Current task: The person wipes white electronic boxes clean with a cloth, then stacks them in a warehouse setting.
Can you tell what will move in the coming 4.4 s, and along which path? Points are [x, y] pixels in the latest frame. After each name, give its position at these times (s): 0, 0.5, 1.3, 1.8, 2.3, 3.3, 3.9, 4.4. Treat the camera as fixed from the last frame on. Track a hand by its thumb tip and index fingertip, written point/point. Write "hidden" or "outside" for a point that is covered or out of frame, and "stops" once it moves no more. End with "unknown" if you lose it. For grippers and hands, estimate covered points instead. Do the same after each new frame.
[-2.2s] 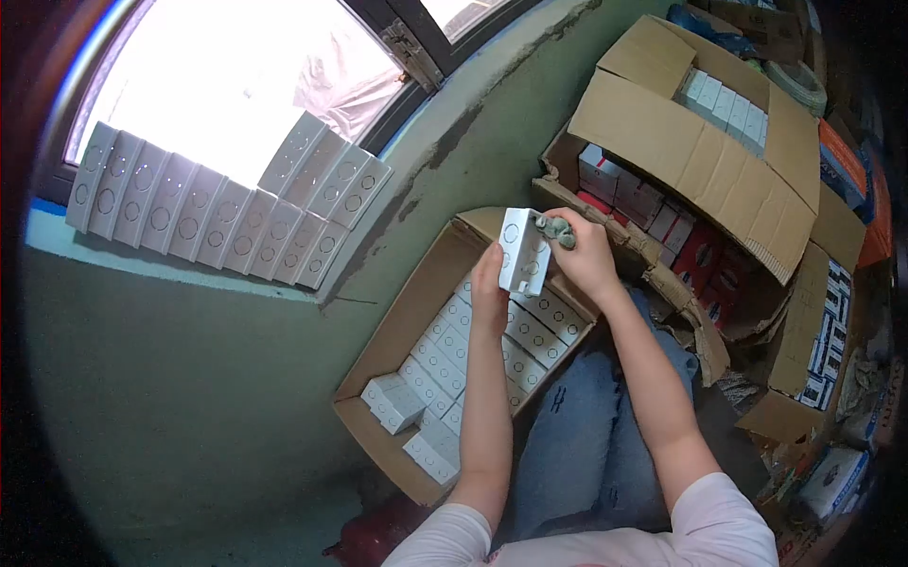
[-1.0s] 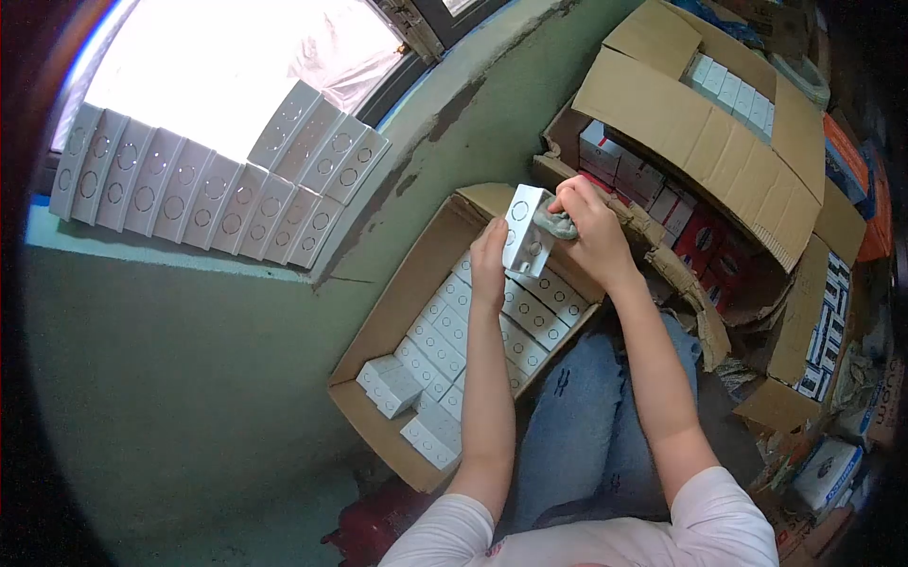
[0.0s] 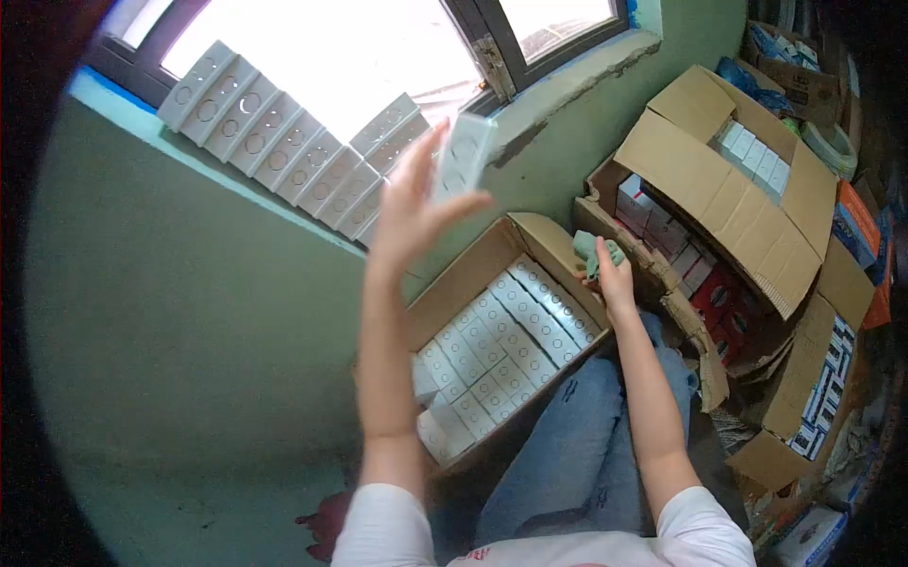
white electrical box: [463, 159] [386, 96] [365, 109] stops
green cleaning cloth: [593, 252] [588, 260] [610, 276] [623, 286] stops
left hand: [485, 194]/[447, 123] [382, 118]/[380, 72] outside unknown
right hand: [598, 238]/[589, 248] [592, 247]/[590, 254] [615, 267]/[612, 270] [626, 280]/[623, 277] stops

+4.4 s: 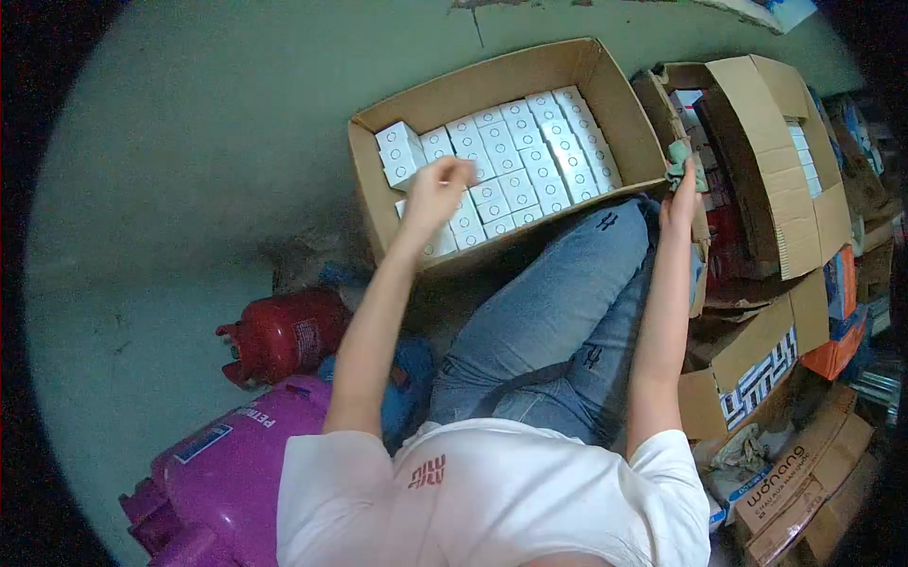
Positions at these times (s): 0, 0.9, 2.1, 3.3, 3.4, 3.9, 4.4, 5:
green cleaning cloth: [682, 164] [699, 200] [707, 152] [694, 115] [718, 115] [708, 114] [692, 114] [694, 107]
white electrical box: [428, 231] [500, 192] [541, 182] [697, 100] [685, 112] [696, 102] [699, 100] [682, 104]
left hand: [469, 167]/[471, 173] [476, 196]/[473, 197] [526, 198]/[517, 200] [662, 67]/[658, 101] [657, 71]/[652, 106] [657, 53]/[657, 105] [640, 40]/[646, 105] [635, 51]/[642, 106]
right hand: [690, 160]/[682, 155] [712, 205]/[709, 191] [703, 152]/[701, 140] [692, 137]/[702, 112] [709, 129]/[722, 118] [695, 130]/[716, 109] [686, 144]/[702, 110] [679, 143]/[700, 96]

